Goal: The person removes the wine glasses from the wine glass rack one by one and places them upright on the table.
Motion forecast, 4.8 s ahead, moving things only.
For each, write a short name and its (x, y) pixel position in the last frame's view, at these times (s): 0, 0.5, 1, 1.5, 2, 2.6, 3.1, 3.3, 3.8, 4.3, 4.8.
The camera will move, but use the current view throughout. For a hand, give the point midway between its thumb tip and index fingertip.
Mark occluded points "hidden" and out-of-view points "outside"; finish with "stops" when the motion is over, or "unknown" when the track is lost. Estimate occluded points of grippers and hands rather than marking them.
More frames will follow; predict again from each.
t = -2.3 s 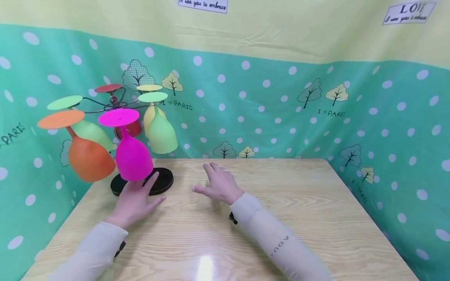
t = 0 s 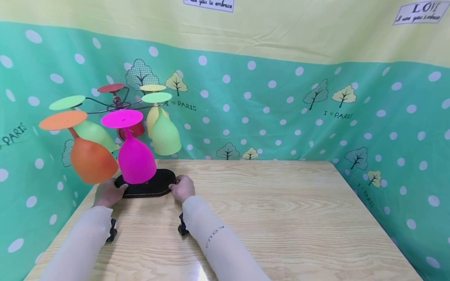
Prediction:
metal wine glass rack with black oval base: (146, 188) (146, 187) (149, 189) (154, 190) (158, 192) (163, 193) (168, 194) (170, 194) (175, 195) (180, 195) (184, 195)
magenta wine glass: (136, 157) (136, 157) (141, 158) (147, 160) (152, 161) (159, 163) (167, 163) (169, 163) (175, 164) (182, 164) (189, 164)
light green wine glass: (165, 134) (166, 134) (170, 136) (175, 136) (180, 138) (186, 139) (192, 139) (194, 139) (200, 140) (206, 140) (212, 140)
orange wine glass: (91, 158) (93, 158) (96, 160) (103, 161) (108, 162) (115, 163) (124, 164) (126, 164) (132, 165) (139, 165) (146, 166)
light green wine glass: (95, 133) (96, 135) (100, 135) (106, 136) (111, 138) (118, 139) (125, 140) (127, 140) (132, 141) (139, 141) (143, 142)
red wine glass: (134, 130) (136, 130) (138, 131) (143, 133) (141, 136) (145, 137) (147, 115) (150, 114) (154, 118) (158, 123) (163, 124)
yellow wine glass: (153, 118) (153, 118) (156, 119) (162, 120) (167, 122) (174, 123) (180, 123) (182, 122) (189, 121) (195, 120) (200, 120)
left hand: (117, 185) (116, 183) (120, 184) (125, 182) (129, 180) (134, 180) (139, 182) (140, 182) (146, 183) (152, 183) (159, 184)
right hand: (169, 183) (169, 184) (173, 183) (178, 184) (182, 186) (187, 186) (191, 186) (193, 186) (198, 186) (203, 186) (207, 187)

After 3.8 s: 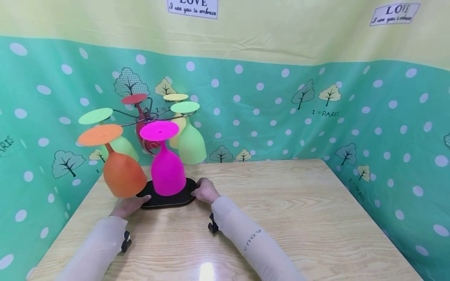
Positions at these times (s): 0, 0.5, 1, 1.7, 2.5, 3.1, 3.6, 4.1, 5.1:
metal wine glass rack with black oval base: (168, 200) (174, 200) (178, 200) (184, 199) (194, 198) (201, 197) (206, 195) (210, 194) (215, 194)
magenta wine glass: (167, 169) (174, 169) (181, 168) (193, 169) (206, 168) (215, 168) (223, 167) (229, 167) (234, 166)
light green wine glass: (191, 144) (197, 143) (203, 143) (213, 143) (225, 144) (234, 144) (240, 144) (246, 144) (250, 145)
orange wine glass: (123, 172) (131, 172) (138, 172) (150, 172) (163, 171) (173, 170) (180, 170) (186, 170) (191, 169)
light green wine glass: (123, 148) (130, 148) (134, 148) (136, 153) (147, 153) (155, 153) (161, 153) (167, 153) (172, 152)
red wine glass: (144, 124) (149, 129) (154, 130) (163, 132) (175, 132) (184, 132) (192, 132) (198, 131) (202, 131)
yellow wine glass: (179, 126) (186, 125) (191, 124) (197, 120) (208, 119) (210, 141) (217, 141) (222, 141) (226, 139)
left hand: (139, 190) (145, 189) (152, 190) (161, 191) (172, 191) (180, 189) (184, 189) (189, 191) (193, 191)
right hand: (191, 190) (197, 190) (201, 191) (208, 191) (218, 192) (224, 192) (229, 192) (233, 191) (237, 191)

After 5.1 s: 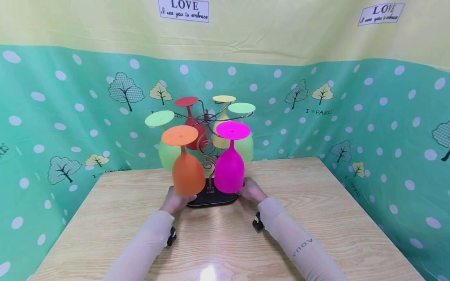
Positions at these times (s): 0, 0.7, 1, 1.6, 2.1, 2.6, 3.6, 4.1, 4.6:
right hand: (233, 191) (238, 187) (246, 178) (257, 159) (259, 138) (243, 137) (235, 131) (226, 125) (225, 118)

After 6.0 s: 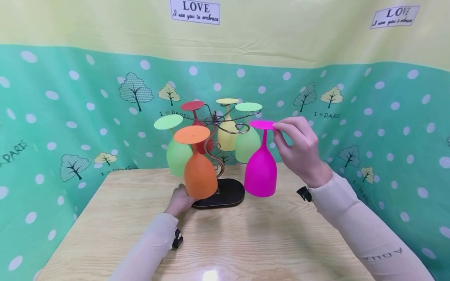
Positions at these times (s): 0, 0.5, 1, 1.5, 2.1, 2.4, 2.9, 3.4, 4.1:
magenta wine glass: (262, 168) (255, 188) (248, 200) (241, 204) (230, 208) (225, 211) (209, 214) (182, 212) (158, 197)
left hand: (191, 194) (189, 201) (204, 219) (218, 222) (212, 216) (207, 216) (191, 219) (164, 216) (139, 200)
right hand: (272, 129) (272, 153) (269, 167) (266, 175) (258, 187) (253, 192) (247, 191) (245, 189) (241, 190)

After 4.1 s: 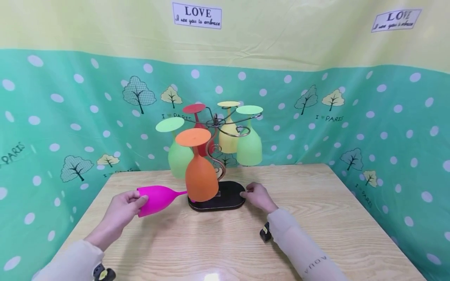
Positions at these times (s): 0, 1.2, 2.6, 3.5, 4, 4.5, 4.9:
magenta wine glass: (160, 198) (137, 165) (121, 171) (116, 170) stops
left hand: (141, 201) (130, 162) (117, 169) (158, 181) (179, 191) (186, 196) (188, 198)

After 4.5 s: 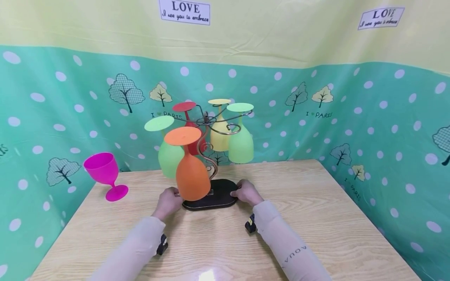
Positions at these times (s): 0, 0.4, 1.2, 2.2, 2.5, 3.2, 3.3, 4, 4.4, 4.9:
right hand: (232, 191) (233, 190) (261, 141) (229, 107) (229, 109) (241, 105) (243, 104) (249, 106) (250, 110) (244, 112)

